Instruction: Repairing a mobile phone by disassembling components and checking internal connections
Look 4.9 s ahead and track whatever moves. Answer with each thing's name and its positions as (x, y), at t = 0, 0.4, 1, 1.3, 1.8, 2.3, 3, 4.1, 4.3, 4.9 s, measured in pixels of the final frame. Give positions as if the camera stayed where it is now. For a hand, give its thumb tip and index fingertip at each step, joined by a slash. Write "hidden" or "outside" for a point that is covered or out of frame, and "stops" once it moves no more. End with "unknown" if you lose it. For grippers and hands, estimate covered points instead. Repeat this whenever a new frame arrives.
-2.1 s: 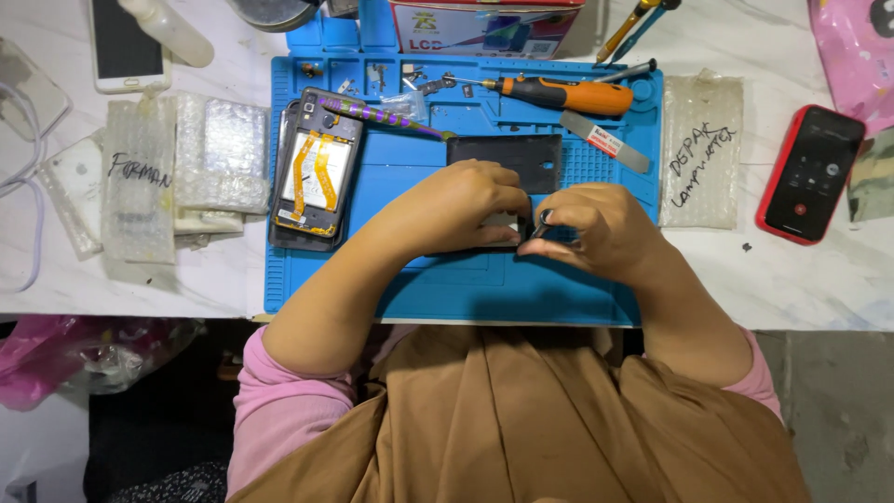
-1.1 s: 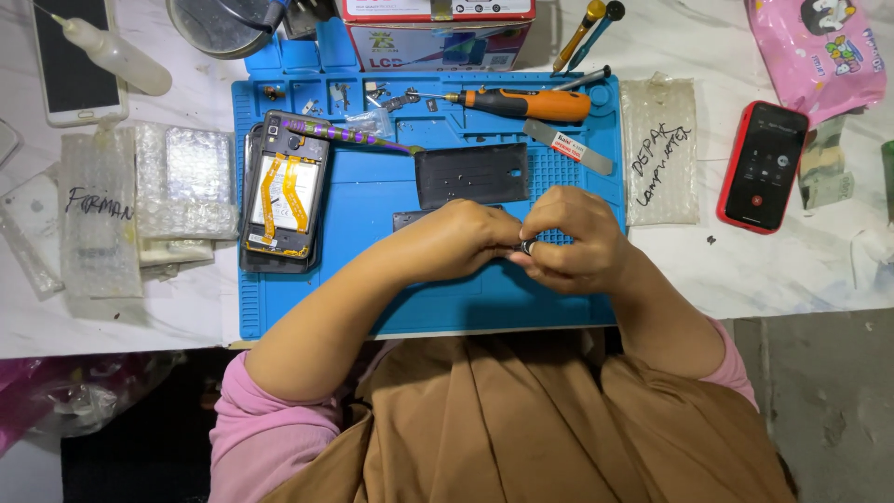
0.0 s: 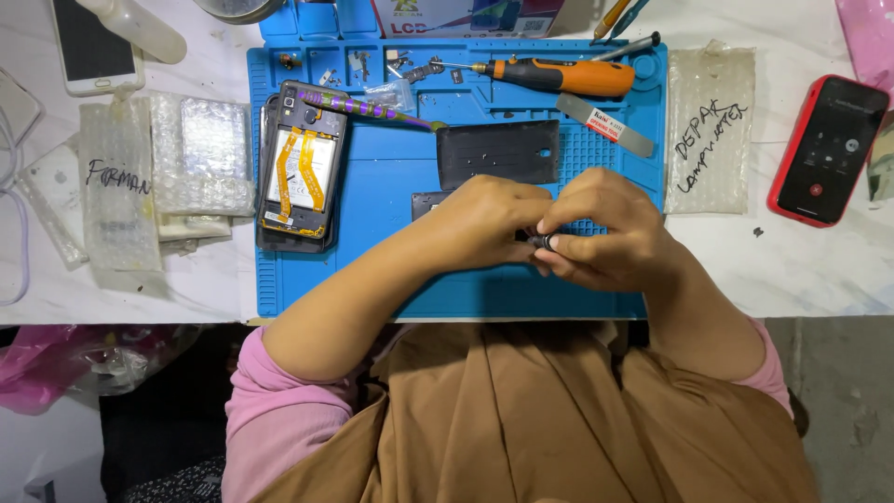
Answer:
left hand: (551, 252)/(545, 235) (544, 254)/(548, 243) (541, 247)/(549, 247) (538, 250)/(545, 245) (541, 262)/(549, 233) (538, 246)/(535, 233) (535, 234)/(532, 227) (518, 238)/(524, 227) stops
right hand: (537, 249)/(555, 255) (543, 246)/(560, 252) (540, 246)/(556, 251) (539, 243)/(556, 248) (536, 245)/(546, 249) (528, 241)/(542, 243) (528, 240)/(541, 236) (521, 253)/(533, 253) stops

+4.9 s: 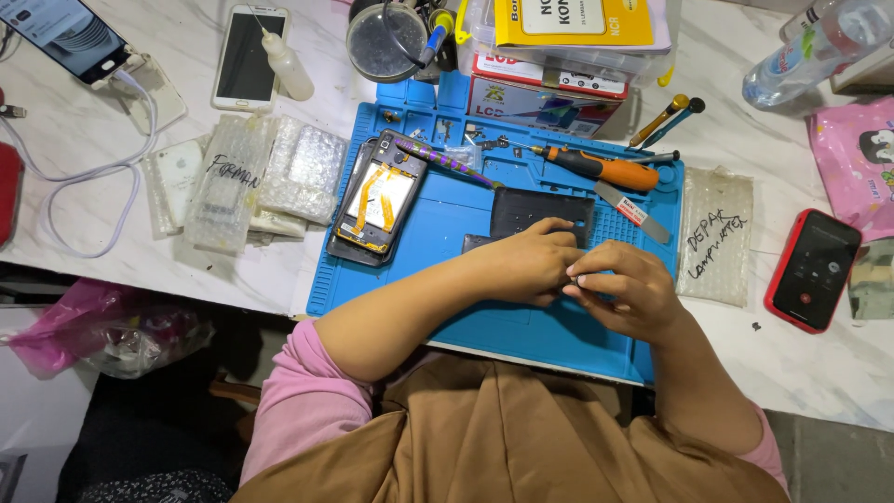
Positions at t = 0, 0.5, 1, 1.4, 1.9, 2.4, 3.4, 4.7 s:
black smartphone without back cover: (504, 258) (505, 258) (510, 267) (510, 267) (515, 267) (514, 268) (565, 221) (554, 233)
silver precision screwdriver: (576, 281) (587, 290) (621, 255) (615, 258) (608, 259) (619, 275) hidden (634, 277)
flat metal pry tool with red and white label: (631, 211) (631, 211) (631, 211) (631, 211) (631, 211) (631, 211) (631, 211) (655, 210)
left hand: (553, 291)/(560, 280) (557, 290)/(559, 287) (530, 210)/(530, 201) (532, 218)/(528, 208) (502, 293)/(515, 240) (477, 284)/(490, 232) (543, 176)/(577, 156) (496, 171)/(609, 190)
right hand: (565, 283)/(575, 285) (592, 288)/(608, 284) (633, 235)/(656, 239) (625, 238)/(647, 242) (605, 233)/(619, 234) (618, 241)/(629, 231) (575, 252)/(580, 240) (644, 202)/(646, 200)

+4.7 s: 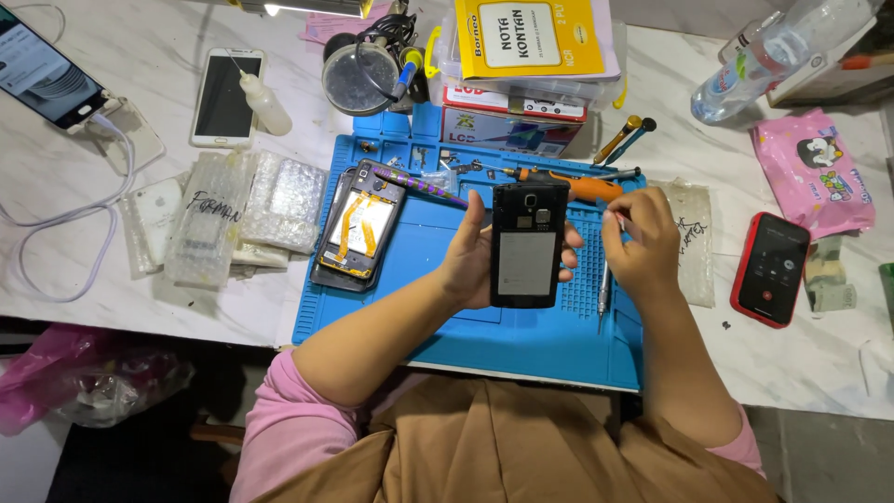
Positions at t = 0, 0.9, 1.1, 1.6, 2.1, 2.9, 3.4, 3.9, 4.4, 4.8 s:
black smartphone without back cover: (528, 245) (531, 256) (531, 253) (530, 253) (538, 258) (548, 251) stops
flat metal pry tool with red and white label: (620, 219) (615, 309) (644, 267) (653, 225) (642, 255) (637, 244) (629, 224) (641, 212) (651, 217) (657, 218)
left hand: (470, 190)/(575, 202) (490, 208)/(577, 226) (497, 211)/(573, 216) (515, 224)/(553, 191) (525, 233)/(545, 208) (544, 223)/(537, 221) (543, 224)/(547, 216) (534, 215)/(542, 212) stops
right hand: (610, 212)/(611, 210) (589, 284)/(597, 281) (615, 274)/(623, 258) (621, 252)/(643, 224) (626, 265)/(627, 251) (668, 234)/(671, 235) (653, 213)/(653, 196) (636, 213)/(636, 200) (629, 224)/(643, 199) (656, 213)/(631, 218)

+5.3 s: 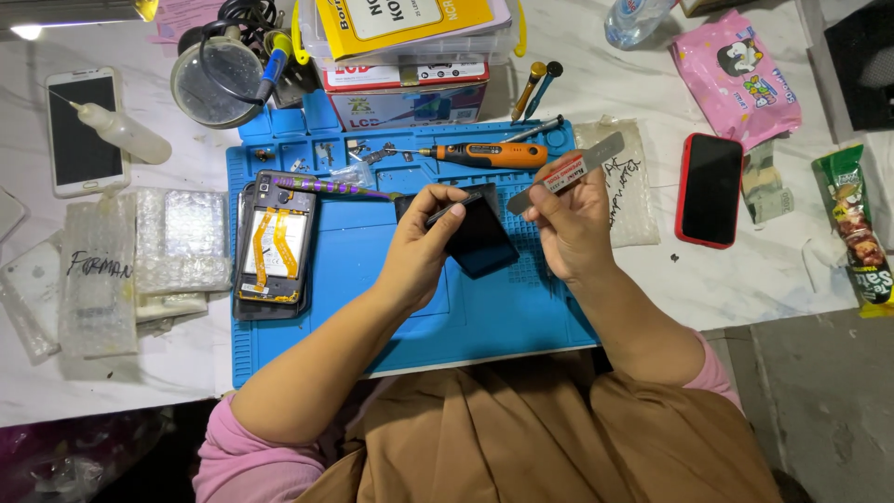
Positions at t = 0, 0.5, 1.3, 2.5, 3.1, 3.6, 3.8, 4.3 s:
black smartphone without back cover: (476, 235) (475, 233) (473, 238) (465, 248) (464, 251) (467, 247) stops
flat metal pry tool with red and white label: (564, 173) (780, 156) (757, 203) (550, 222) (549, 244) stops
left hand: (459, 208)/(466, 201) (456, 206)/(462, 200) (464, 208)/(469, 200) (460, 202)/(460, 219) (465, 211)/(456, 225) (458, 204)/(470, 213) stops
right hand: (539, 184)/(560, 168) (762, 145)/(759, 143) (725, 167)/(715, 159) (494, 222)/(510, 217) (492, 238)/(507, 237) (495, 227)/(512, 230) stops

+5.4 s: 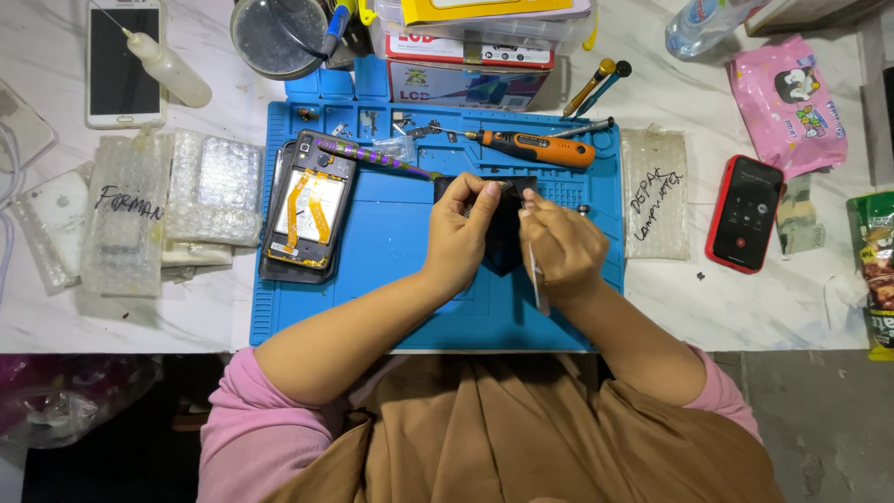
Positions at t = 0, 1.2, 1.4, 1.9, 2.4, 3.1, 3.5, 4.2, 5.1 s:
black smartphone without back cover: (503, 232) (508, 233) (496, 224) (481, 244) (450, 266) (451, 273) (455, 267) (448, 260) (420, 230)
flat metal pry tool with red and white label: (534, 261) (593, 211) (584, 312) (591, 306) (584, 307) (579, 302) (581, 301) (579, 303) (580, 309)
left hand: (492, 183)/(493, 205) (515, 193)/(500, 187) (474, 168)/(469, 168) (451, 194)/(456, 179) (410, 165)/(456, 200) (415, 162)/(463, 210) (414, 158)/(455, 201) (402, 148)/(443, 197) (352, 137)/(403, 169)
right hand: (522, 206)/(520, 217) (536, 205)/(544, 201) (536, 255)/(540, 263) (535, 262)/(547, 265) (531, 268)/(539, 268) (526, 266)/(536, 264) (524, 266)/(534, 264) (532, 264)/(538, 263) (529, 276)/(534, 275)

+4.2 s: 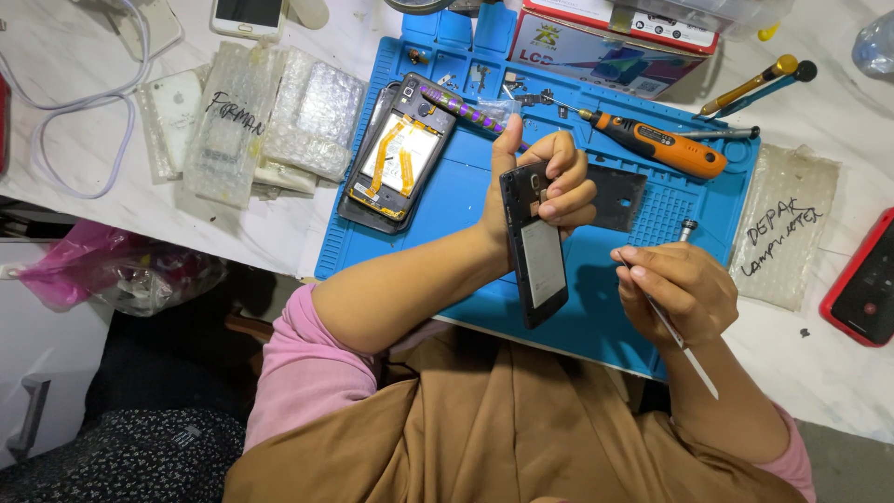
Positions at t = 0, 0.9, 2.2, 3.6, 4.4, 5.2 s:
black smartphone without back cover: (534, 245) (509, 206) (520, 208) (556, 209) (554, 252) (608, 182)
flat metal pry tool with red and white label: (669, 328) (667, 336) (633, 313) (605, 300) (622, 273) (643, 306)
left hand: (518, 114)/(547, 176) (464, 90)/(509, 137) (457, 107)/(505, 146) (476, 148)/(498, 183) (509, 139)/(537, 188) (615, 197)/(571, 100)
right hand: (623, 272)/(632, 274) (617, 284)/(624, 284) (567, 292)/(574, 289) (608, 232)/(595, 241) (569, 238)/(583, 244) (614, 251)/(612, 248)

